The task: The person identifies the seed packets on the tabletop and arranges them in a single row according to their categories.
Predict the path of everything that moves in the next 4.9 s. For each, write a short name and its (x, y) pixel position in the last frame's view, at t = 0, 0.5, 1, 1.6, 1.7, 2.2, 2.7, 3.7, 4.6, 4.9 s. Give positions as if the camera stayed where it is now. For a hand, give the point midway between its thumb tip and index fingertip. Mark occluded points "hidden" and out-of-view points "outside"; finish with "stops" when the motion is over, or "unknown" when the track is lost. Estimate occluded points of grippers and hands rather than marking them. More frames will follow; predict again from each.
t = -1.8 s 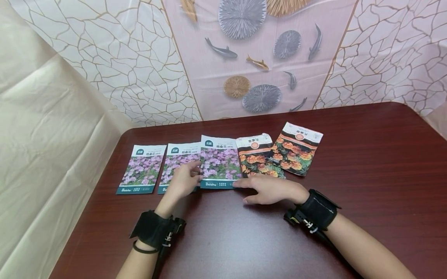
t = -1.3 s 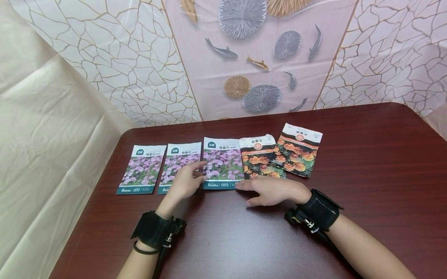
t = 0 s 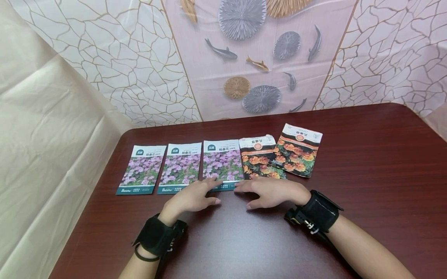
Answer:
left hand: (226, 190) (227, 189) (231, 187) (249, 195) (250, 196) (253, 199) unknown
right hand: (244, 198) (244, 195) (249, 182) (259, 175) (259, 176) unknown

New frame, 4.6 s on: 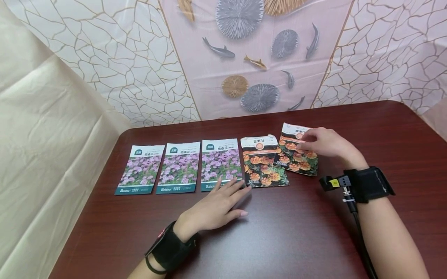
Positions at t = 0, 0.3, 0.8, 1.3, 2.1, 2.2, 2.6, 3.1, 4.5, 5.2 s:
orange flower seed packet: (298, 150) (299, 149) (299, 149) (299, 150) (299, 150) (299, 150) (299, 149) (299, 150) (307, 140) (309, 151)
left hand: (253, 199) (258, 203) (271, 205) (279, 177) (287, 159) stops
right hand: (302, 144) (315, 150) (318, 156) (318, 158) (318, 158) (318, 158) (318, 157) (319, 159) (330, 143) (331, 150)

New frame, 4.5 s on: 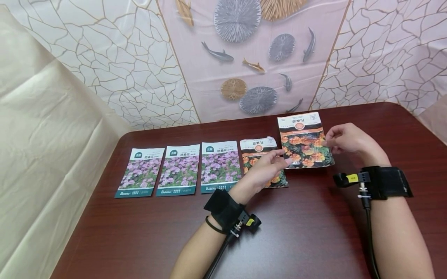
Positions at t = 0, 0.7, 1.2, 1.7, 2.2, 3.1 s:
orange flower seed packet: (305, 141) (307, 152) (305, 154) (305, 157) stops
left hand: (292, 155) (300, 166) (304, 176) (303, 191) stops
right hand: (327, 144) (329, 151) (328, 156) (329, 159) (330, 161) (330, 163)

